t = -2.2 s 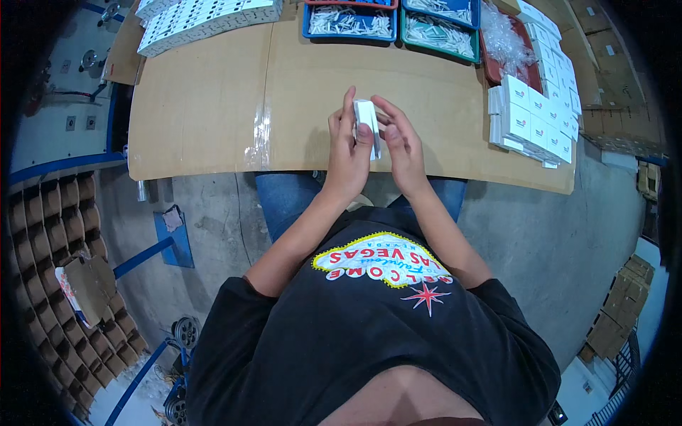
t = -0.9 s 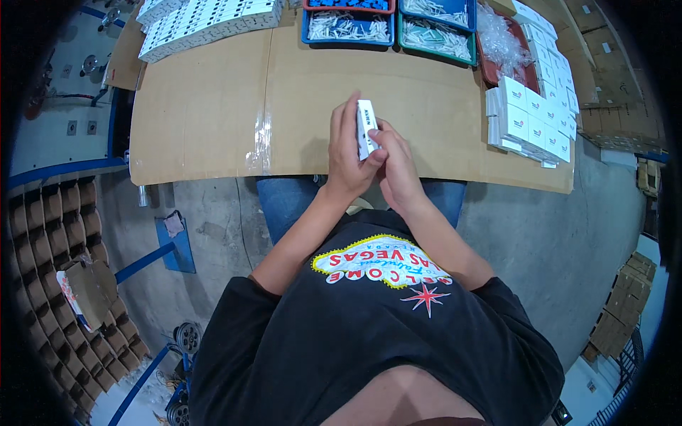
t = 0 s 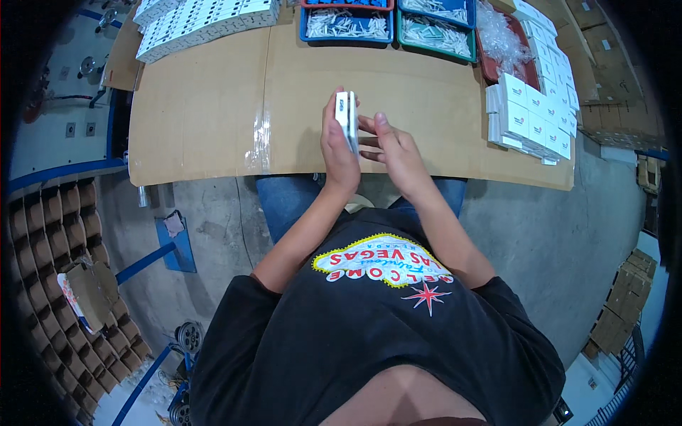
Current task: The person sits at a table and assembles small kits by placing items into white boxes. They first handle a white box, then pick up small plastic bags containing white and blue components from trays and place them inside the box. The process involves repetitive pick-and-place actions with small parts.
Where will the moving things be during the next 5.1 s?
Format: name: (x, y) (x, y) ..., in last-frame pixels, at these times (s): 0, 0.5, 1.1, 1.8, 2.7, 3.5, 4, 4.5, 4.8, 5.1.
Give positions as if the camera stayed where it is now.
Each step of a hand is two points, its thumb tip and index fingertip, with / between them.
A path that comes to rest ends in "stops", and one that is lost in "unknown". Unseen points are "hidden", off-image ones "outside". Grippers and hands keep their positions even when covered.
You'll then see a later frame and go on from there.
small white box base with parts: (343, 119) (351, 133) (373, 125) (362, 134) (369, 130) (364, 135) (363, 117) (360, 119) (389, 140) (386, 127)
small white box lid: (352, 120) (359, 128) (377, 123) (365, 129) (378, 129) (372, 130) (379, 122) (366, 115) (397, 140) (391, 125)
left hand: (328, 118)/(343, 92) (322, 108)/(360, 106) (340, 106)/(375, 116) (336, 110)/(379, 121) (351, 113)/(375, 114) (349, 118)/(375, 118) (381, 135)/(351, 93) (385, 150)/(327, 96) (394, 172)/(373, 114) (375, 144)/(359, 106)
right hand: (376, 118)/(358, 120) (360, 156)/(359, 116) (379, 155)/(379, 116) (372, 159)/(371, 121) (367, 152)/(374, 109) (373, 150)/(371, 112) (406, 150)/(387, 112) (403, 130)/(391, 135) (408, 125)/(392, 109) (389, 143)/(394, 100)

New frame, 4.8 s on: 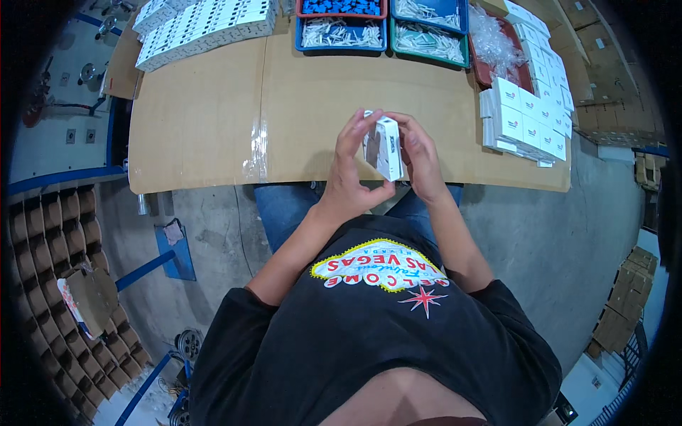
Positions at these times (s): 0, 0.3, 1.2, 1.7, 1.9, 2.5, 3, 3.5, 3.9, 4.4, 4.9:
small white box base with parts: (383, 147) (380, 134) (353, 133) (352, 136) (352, 137) (362, 134) (373, 150) (351, 153) (366, 137) (367, 138) (348, 143)
small white box lid: (390, 147) (384, 132) (363, 133) (361, 138) (361, 140) (369, 132) (378, 149) (357, 150) (373, 132) (373, 136) (352, 141)
left hand: (388, 178)/(366, 122) (368, 152)/(353, 114) (355, 129)/(376, 130) (351, 136)/(368, 133) (350, 137)/(368, 134) (378, 160)/(348, 107) (386, 179)/(362, 116) (363, 165)/(353, 123) (387, 169)/(347, 110) (386, 173)/(351, 109) (363, 166)/(339, 111)
right hand: (401, 132)/(386, 116) (382, 150)/(387, 107) (369, 159)/(370, 127) (372, 159)/(370, 132) (372, 159)/(370, 134) (371, 147)/(372, 115) (373, 135)/(367, 127) (366, 137)/(341, 131) (385, 143)/(370, 108) (372, 139)/(367, 116) (354, 138)/(342, 126)

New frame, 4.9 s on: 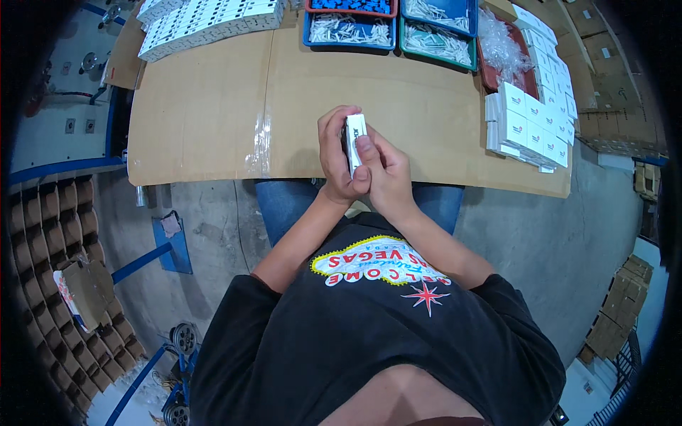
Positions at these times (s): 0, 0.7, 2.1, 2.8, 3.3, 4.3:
small white box base with parts: (355, 143) (337, 128) (379, 131) (356, 135) (348, 134) (369, 153)
small white box lid: (359, 141) (343, 122) (386, 129) (364, 135) (356, 134) (372, 146)
left hand: (370, 167)/(347, 109) (302, 106)/(335, 92) (371, 123)/(387, 124) (347, 123)/(370, 131) (343, 129)/(366, 140) (350, 126)/(389, 136)
right hand: (362, 138)/(349, 125) (359, 143)/(357, 120) (395, 132)/(386, 115) (368, 155)/(371, 127) (365, 158)/(365, 133) (390, 163)/(383, 140)

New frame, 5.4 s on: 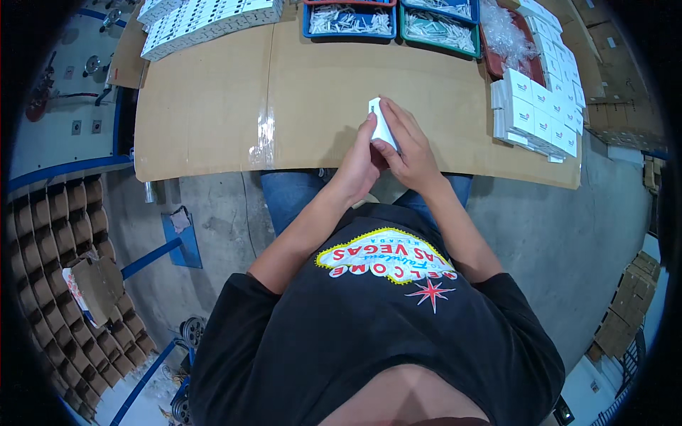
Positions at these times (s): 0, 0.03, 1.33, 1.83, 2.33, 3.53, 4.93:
small white box base with parts: (379, 125) (378, 125) (362, 129) (359, 132) (373, 128) (378, 124) (359, 133)
small white box lid: (384, 124) (383, 124) (370, 128) (366, 131) (378, 127) (386, 122) (364, 129)
left hand: (367, 113)/(394, 121) (368, 113)/(394, 121) (339, 109)/(376, 124) (348, 118)/(371, 126) (356, 110)/(390, 122) (390, 134)/(368, 114) (381, 161)/(343, 102)
right hand: (375, 142)/(384, 103) (375, 143)/(384, 104) (368, 154)/(370, 112) (373, 148)/(370, 115) (369, 145)/(376, 106) (395, 117)/(378, 111) (368, 145)/(368, 107)

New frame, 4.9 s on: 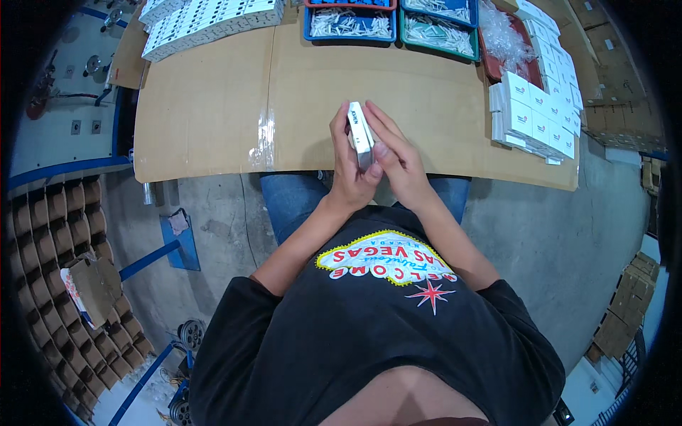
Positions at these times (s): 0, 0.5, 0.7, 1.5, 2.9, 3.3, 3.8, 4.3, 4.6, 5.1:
small white box base with parts: (359, 135) (364, 131) (363, 129) (342, 123) (367, 133) (363, 132) (358, 132) (361, 126) (350, 123) (346, 119)
small white box lid: (364, 131) (368, 129) (368, 127) (349, 117) (375, 129) (368, 130) (367, 132) (366, 123) (358, 119) (354, 120)
left hand: (381, 163)/(344, 105) (379, 149)/(358, 102) (370, 143)/(356, 105) (304, 103)/(340, 88) (353, 111)/(374, 116) (352, 117)/(358, 105) (351, 126)/(356, 109) (340, 110)/(365, 107) stops
right hand: (368, 148)/(368, 110) (364, 130)/(362, 115) (366, 129)/(354, 121) (368, 142)/(365, 115) (390, 121)/(380, 107) (366, 139)/(370, 109) (371, 141)/(370, 114) (373, 148)/(371, 114) (376, 145)/(372, 113) (363, 146)/(361, 114)

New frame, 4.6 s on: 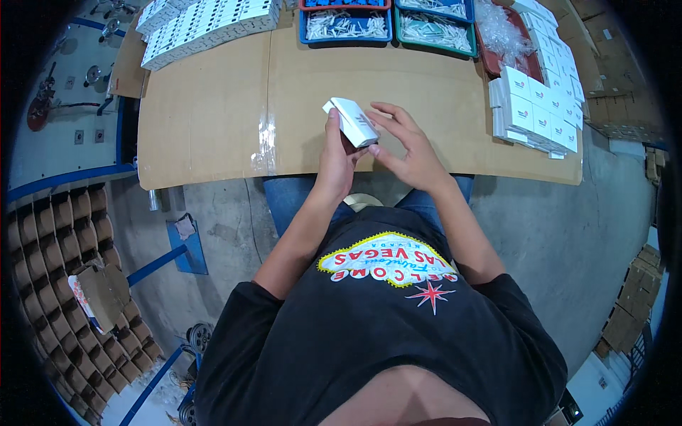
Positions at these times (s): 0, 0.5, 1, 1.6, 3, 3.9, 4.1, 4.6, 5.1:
small white box base with parts: (348, 125) (344, 121) (350, 128) (354, 129) (362, 133) (359, 130) (358, 129) (353, 132) (359, 133)
small white box lid: (356, 120) (352, 121) (357, 125) (361, 124) (368, 131) (367, 128) (365, 128) (378, 123) (408, 119)
left hand: (333, 112)/(359, 111) (335, 114)/(364, 112) (338, 117)/(366, 121) (340, 116)/(361, 106) (345, 117)/(364, 102) (342, 116)/(365, 113) (346, 118)/(356, 108) (335, 119)/(350, 101) (357, 143)/(338, 113)
right hand: (375, 146)/(370, 114) (362, 147)/(358, 116) (370, 145)/(366, 118) (408, 113)/(400, 117) (367, 167)/(375, 105) (362, 161)/(367, 112) (360, 155)/(366, 111) (383, 136)/(378, 113) (411, 128)/(416, 119)

